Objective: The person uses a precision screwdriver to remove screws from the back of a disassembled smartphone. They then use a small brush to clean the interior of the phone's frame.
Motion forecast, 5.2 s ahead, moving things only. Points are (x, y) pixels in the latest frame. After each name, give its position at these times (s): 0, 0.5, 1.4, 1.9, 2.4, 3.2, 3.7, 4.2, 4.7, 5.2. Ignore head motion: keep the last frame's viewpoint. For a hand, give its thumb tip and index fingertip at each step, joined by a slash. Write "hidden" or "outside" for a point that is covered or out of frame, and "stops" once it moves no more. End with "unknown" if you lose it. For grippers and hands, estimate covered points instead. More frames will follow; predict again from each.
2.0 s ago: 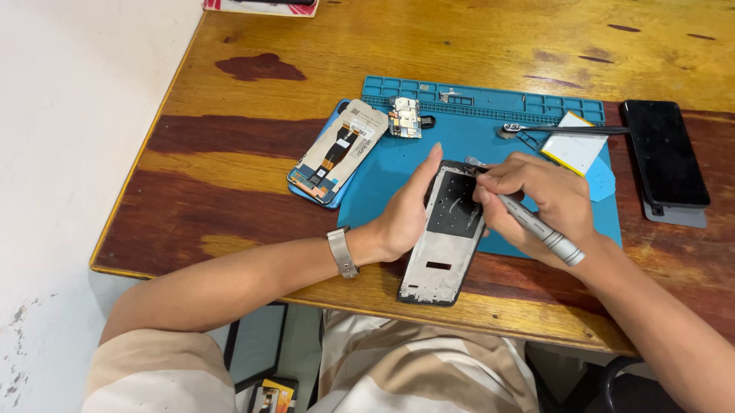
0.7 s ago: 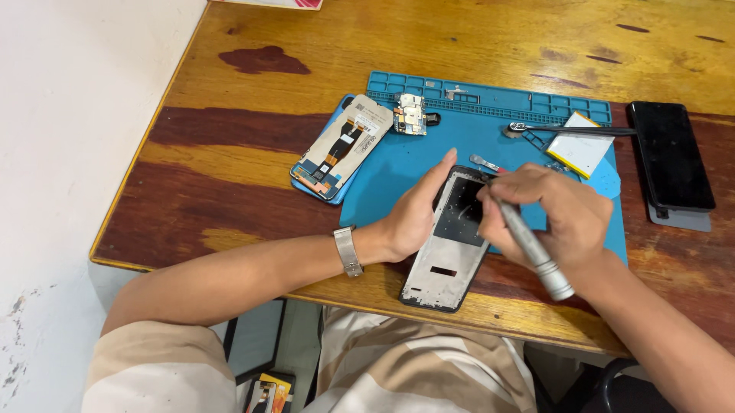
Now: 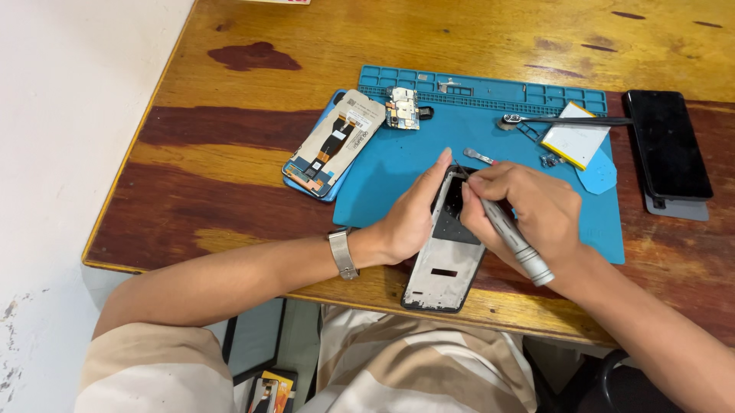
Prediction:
silver precision screwdriver: (510, 234) (509, 243) (546, 211) (549, 204) (551, 196) (599, 221) (538, 242) (508, 235) (506, 239) (504, 245)
left hand: (444, 178)/(465, 161) (441, 174)/(464, 162) (446, 145)/(499, 190) (454, 157)/(501, 208) (454, 162)/(500, 210) (447, 152)/(512, 192) (438, 149)/(486, 188) (438, 149)/(455, 193) (437, 153)/(462, 188) (428, 154)/(455, 180)
right hand: (465, 192)/(485, 190) (468, 194)/(490, 199) (497, 168)/(485, 153) (478, 188)/(477, 187) (477, 186)/(478, 197) (508, 166)/(505, 182) (505, 215)/(489, 185) (475, 213)/(467, 189) (473, 216)/(465, 189) (467, 225)/(458, 204)

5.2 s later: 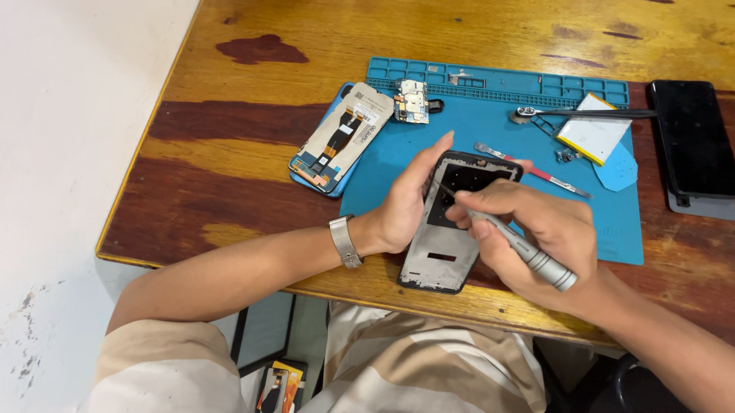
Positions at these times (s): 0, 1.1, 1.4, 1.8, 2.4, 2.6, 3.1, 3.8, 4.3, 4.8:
black and silver phone frame: (454, 225) (459, 156) (458, 156) (456, 156) (455, 158) (456, 157) (449, 159) (451, 156) (452, 134) (447, 133)
silver precision screwdriver: (514, 241) (475, 210) (470, 215) (462, 240) (456, 251) (456, 247) (476, 196) (478, 184) (469, 188) (453, 220)
left hand: (436, 145)/(464, 173) (432, 67)/(516, 107) (432, 68)/(510, 125) (430, 68)/(510, 123) (429, 69)/(511, 126) (429, 74)/(509, 125) (418, 79)/(497, 112) (421, 76)/(501, 108) (418, 63)/(505, 107) (414, 54)/(502, 106)
right hand: (476, 220)/(466, 199) (446, 196)/(440, 165) (444, 199)/(441, 171) (436, 224)/(432, 205) (429, 246)/(419, 231) (431, 245)/(422, 231) (444, 177)/(452, 154) (446, 162)/(456, 139) (439, 162)/(444, 153) (428, 206)/(427, 196)

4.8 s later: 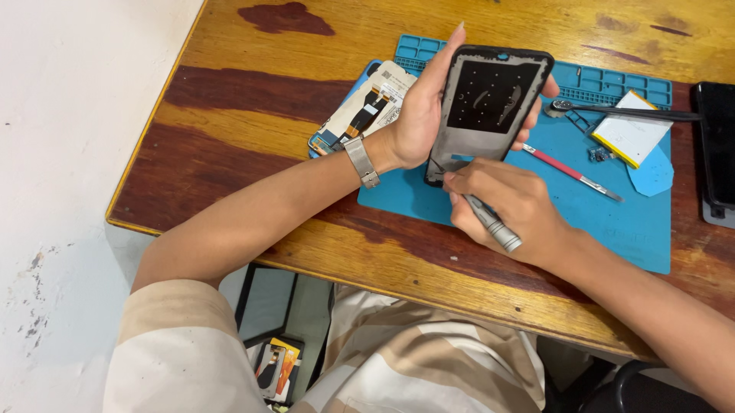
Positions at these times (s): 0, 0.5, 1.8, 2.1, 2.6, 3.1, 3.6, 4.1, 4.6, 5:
black and silver phone frame: (483, 120) (488, 123) (487, 143) (487, 148) (487, 145) (490, 136) (489, 137) (491, 135) (481, 135) (480, 135)
silver precision screwdriver: (481, 212) (476, 218) (530, 184) (527, 183) (527, 181) (505, 199) (482, 223) (471, 217) (503, 228) (508, 224)
left hand: (457, 33)/(545, 95) (463, 39)/(551, 106) (459, 67)/(476, 126) (462, 68)/(467, 130) (459, 69)/(505, 102) (456, 49)/(542, 110) (464, 51)/(543, 116) (466, 53)/(546, 116) (457, 47)/(544, 105) (451, 47)/(541, 106)
right hand: (455, 196)/(455, 186) (447, 216)/(445, 201) (489, 150)/(506, 146) (486, 155)/(503, 142) (487, 152)/(506, 144) (470, 183)/(481, 174) (451, 220)/(464, 215) (446, 225)/(455, 219) (469, 237)/(476, 226) (471, 232)/(476, 220)

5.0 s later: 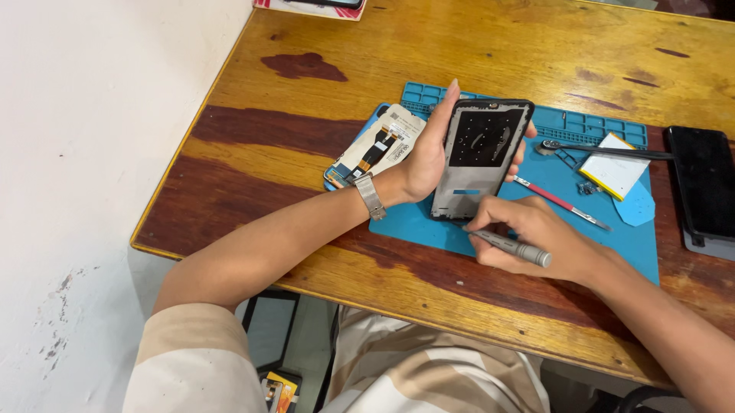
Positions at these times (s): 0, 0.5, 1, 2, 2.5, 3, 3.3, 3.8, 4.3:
silver precision screwdriver: (505, 243) (533, 230) (546, 217) (527, 221) (519, 221) (507, 222) (512, 224) (496, 230) (520, 225)
left hand: (453, 84)/(532, 136) (451, 107)/(525, 129) (453, 126)/(526, 156) (454, 110)/(527, 135) stops
right hand: (471, 250)/(475, 239) (508, 241)/(503, 233) (526, 220)/(511, 216) (508, 230)/(490, 221) (501, 230)/(481, 220) (492, 232)/(472, 222) (494, 232)/(474, 223) (475, 240)/(461, 228) (501, 234)/(483, 223)

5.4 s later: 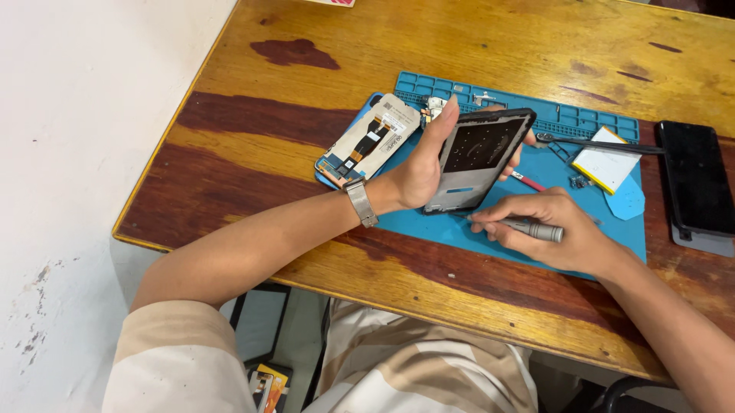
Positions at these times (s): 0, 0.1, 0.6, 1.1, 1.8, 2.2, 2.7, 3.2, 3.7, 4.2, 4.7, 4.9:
silver precision screwdriver: (516, 225) (518, 223) (497, 228) (501, 230) (513, 225) (509, 228) (489, 234) (489, 241) (537, 203) (528, 195) stops
left hand: (447, 101)/(518, 126) (451, 97)/(520, 130) (448, 97)/(521, 130) (448, 96)/(519, 129) (450, 99)/(521, 127) (451, 99)/(523, 125) (447, 95)/(519, 132) (442, 95)/(519, 126) (443, 125)/(507, 122) (453, 146)/(512, 127) stops
right hand: (495, 231)/(481, 223) (497, 231)/(483, 223) (477, 237)/(465, 224) (479, 236)/(466, 226) (490, 233)/(478, 223) (483, 234)/(472, 225) (467, 243)/(455, 226) (466, 244)/(455, 227) (523, 177)/(530, 153) (519, 169)/(525, 142) stops

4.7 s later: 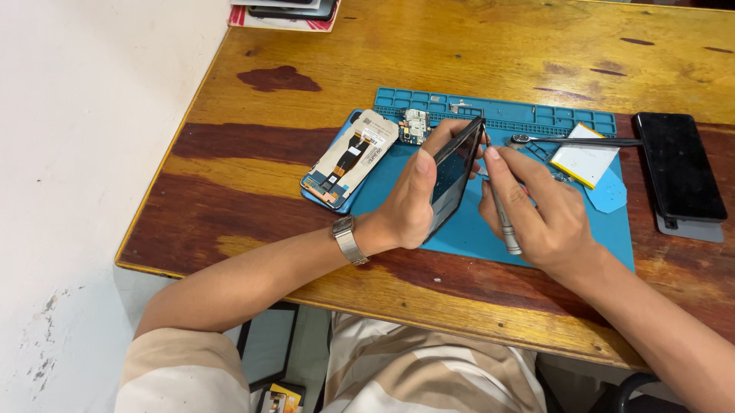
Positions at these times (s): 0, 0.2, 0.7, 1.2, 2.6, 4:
silver precision screwdriver: (501, 203) (500, 203) (508, 205) (503, 212) (506, 223) (516, 228)
left hand: (423, 163)/(483, 138) (422, 162)/(482, 136) (425, 150)/(482, 131) (420, 167)/(482, 147) (416, 164)/(482, 144) (414, 139)/(474, 133)
right hand: (493, 177)/(491, 151) (491, 177)/(491, 151) (496, 180)/(491, 152) (491, 189)/(485, 162) (492, 197)/(486, 173) (495, 196)/(482, 194)

